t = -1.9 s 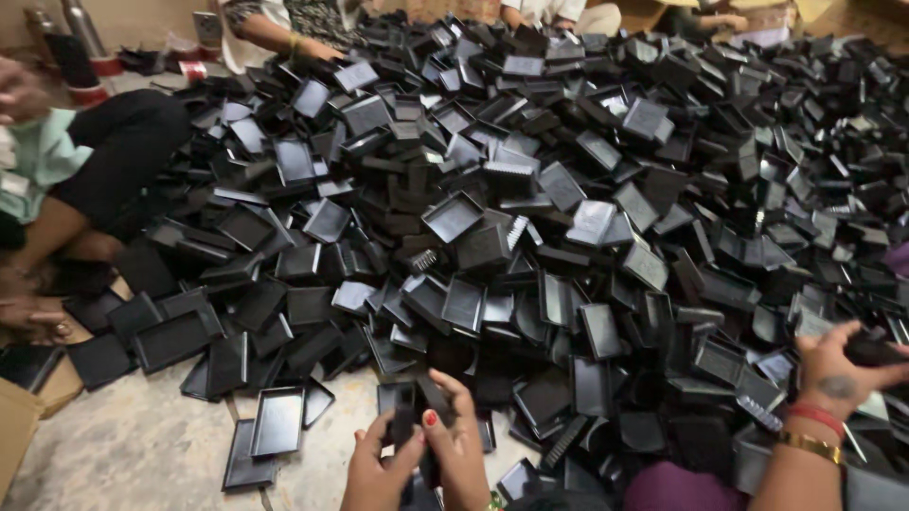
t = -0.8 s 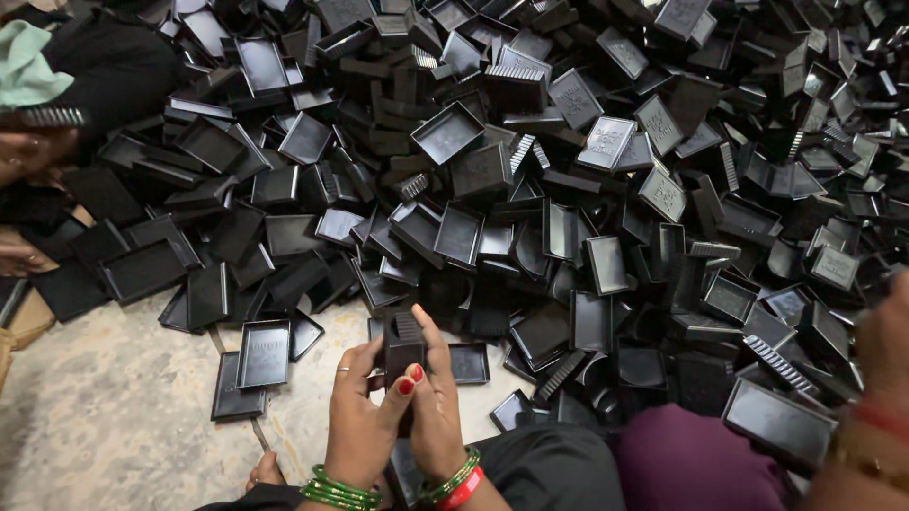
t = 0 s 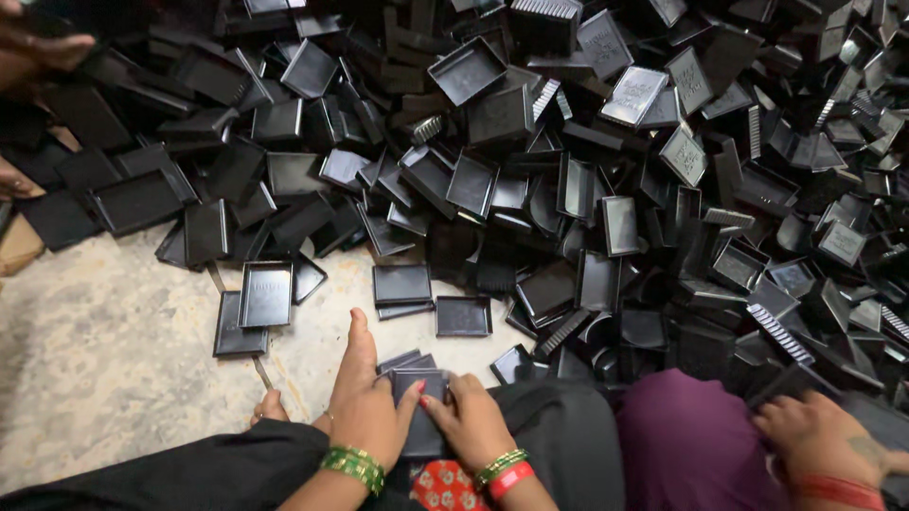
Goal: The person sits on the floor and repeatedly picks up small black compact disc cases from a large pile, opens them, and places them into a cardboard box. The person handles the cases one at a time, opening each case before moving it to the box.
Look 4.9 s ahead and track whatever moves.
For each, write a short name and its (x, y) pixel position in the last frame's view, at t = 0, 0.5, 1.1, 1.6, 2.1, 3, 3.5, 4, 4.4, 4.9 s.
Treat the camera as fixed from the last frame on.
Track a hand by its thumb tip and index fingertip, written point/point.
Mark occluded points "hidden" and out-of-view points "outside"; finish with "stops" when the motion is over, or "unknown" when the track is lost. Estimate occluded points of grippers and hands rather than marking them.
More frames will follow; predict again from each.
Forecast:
black plastic case lid: (420, 409) (440, 409) (440, 409) (440, 409) (440, 409) (440, 409) (440, 409) (440, 409) hidden hidden
black plastic case lid: (267, 294) (264, 291) (268, 283) (363, 319) (394, 334) (409, 324) (414, 325) (410, 347) (426, 410) (424, 406)
black ribbed plastic case base: (463, 315) (461, 315) (468, 285) (385, 324) (417, 332) (426, 327) (427, 326) (412, 353) (429, 415) hidden
left hand: (418, 385)/(373, 361) (319, 296)/(306, 280) (280, 296)/(262, 274) (377, 322)/(356, 299) (361, 308)/(383, 309) (399, 320)/(384, 286) (399, 318)/(383, 286) (392, 322)/(369, 316) (403, 355)/(364, 347) (263, 322)/(196, 307)
right hand: (427, 401)/(444, 378) (460, 325)/(454, 295) (463, 301)/(466, 288) (784, 365)/(796, 349) (399, 309)/(407, 273) (418, 314)/(423, 272) (421, 315)/(422, 271) (417, 340)/(411, 321) (428, 392)/(455, 389) (383, 306)/(380, 258)

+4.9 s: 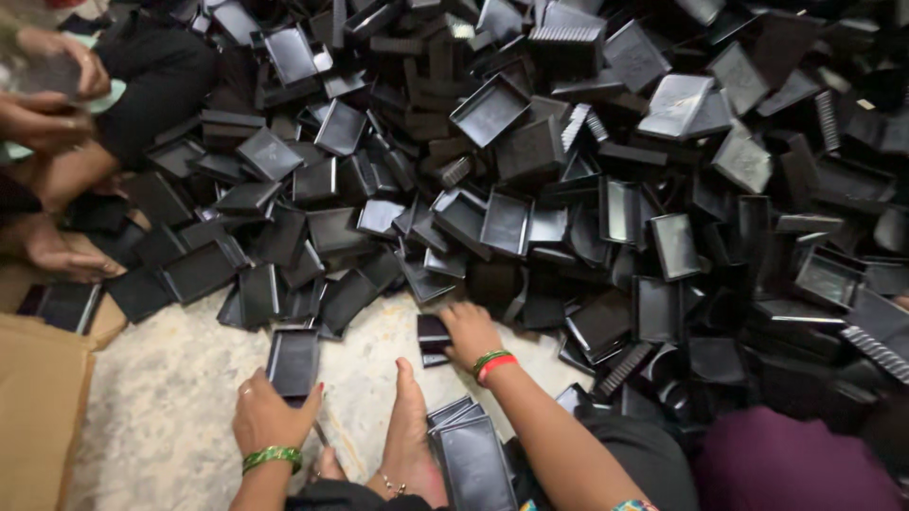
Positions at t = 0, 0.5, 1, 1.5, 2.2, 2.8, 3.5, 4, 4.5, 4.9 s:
black plastic case lid: (293, 363) (415, 369) (392, 375) (424, 403) (500, 434) (508, 408) hidden hidden hidden hidden
black ribbed plastic case base: (439, 331) (440, 327) (435, 403) (436, 403) (505, 441) (512, 415) hidden hidden hidden hidden
black embossed plastic case lid: (287, 396) (287, 396) (287, 396) (287, 396) (287, 396) (287, 396) (287, 396) (290, 363) (277, 368) (288, 374)
black ribbed plastic case base: (436, 358) (436, 358) (436, 358) (436, 358) (436, 358) (436, 358) (436, 358) (437, 351) (488, 354) (470, 392)
stack of closed black plastic cases: (460, 433) (460, 433) (460, 433) (460, 433) (482, 446) (494, 422) hidden hidden hidden hidden
left hand: (318, 372)/(257, 362) (415, 394)/(372, 323) (395, 389)/(380, 330) (410, 379)/(406, 340) (484, 416)/(439, 418) (489, 379)/(467, 377) unknown
right hand: (430, 347)/(423, 299) (463, 339)/(439, 279) (425, 399)/(412, 318) (427, 357)/(425, 315) (514, 385)/(495, 377) (522, 352)/(495, 358) unknown

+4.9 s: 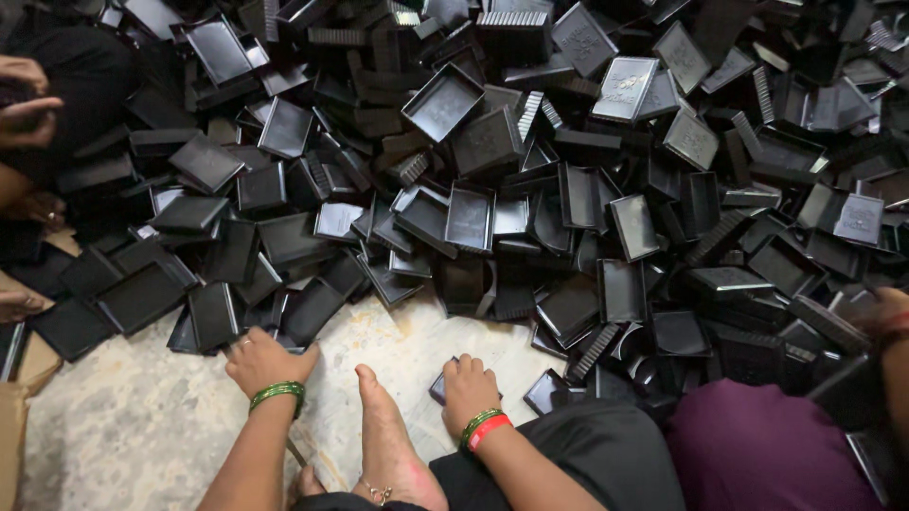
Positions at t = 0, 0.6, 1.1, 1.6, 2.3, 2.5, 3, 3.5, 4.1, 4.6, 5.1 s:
black embossed plastic case lid: (252, 393) (275, 403) (275, 403) (275, 403) (266, 391) (273, 378) (468, 363) (560, 364) (466, 344) (448, 395) (450, 420)
black ribbed plastic case base: (447, 387) (416, 390) (412, 418) (430, 397) (446, 397) stops
black plastic case lid: (288, 345) (384, 404) (394, 413) (426, 395) (463, 396) (463, 396) (463, 396) (463, 396) hidden hidden hidden
black ribbed plastic case base: (568, 308) (568, 308) (568, 308) (568, 308) (533, 303) (567, 279) (505, 363) (563, 359) (472, 346) (453, 399) hidden
black plastic case half: hidden hidden hidden hidden hidden hidden hidden (432, 222) (432, 222) (432, 222) (406, 211)
left hand: (323, 340)/(256, 327) (357, 396)/(340, 348) (369, 391)/(369, 360) (418, 391)/(412, 398) (294, 391)/(252, 364) (294, 366)/(265, 331) (437, 345)/(423, 297) (503, 336)/(477, 288) (419, 305)/(398, 318) (433, 355)/(409, 373) (446, 202)/(413, 190)
right hand: (447, 404)/(448, 369) (414, 397)/(406, 334) (406, 410)/(402, 351) (436, 335)/(439, 356) (498, 298)/(519, 282) (535, 288)/(569, 256) (475, 324)/(461, 266) (560, 294)/(529, 247) (465, 296)/(466, 290) (424, 375)/(459, 359) (455, 209)/(501, 195)

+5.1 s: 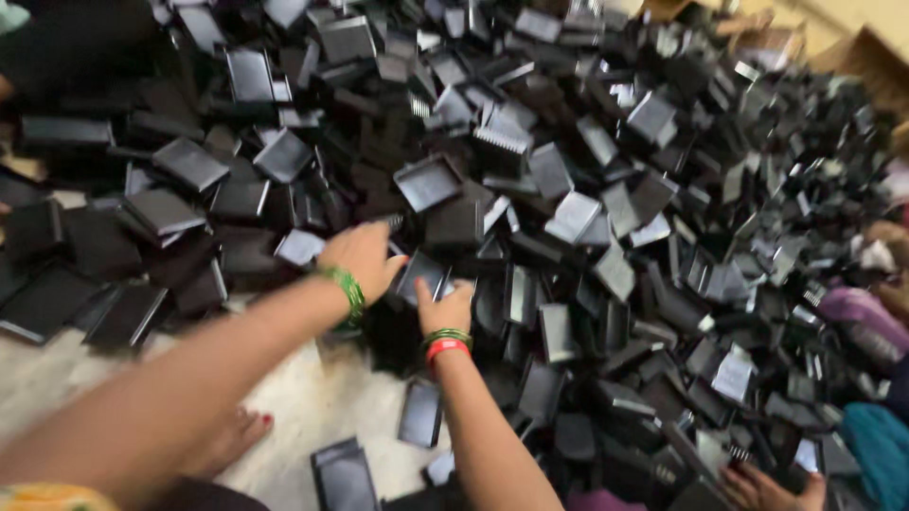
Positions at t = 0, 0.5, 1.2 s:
black plastic case half: (425, 280) (455, 318) (436, 326)
black plastic case half: (372, 263) (394, 283) (419, 322)
left hand: (409, 266)/(382, 246) (417, 301)/(388, 307) (436, 327)/(414, 298)
right hand: (414, 274)/(457, 274) (452, 325)/(456, 325) (454, 321)/(449, 288)

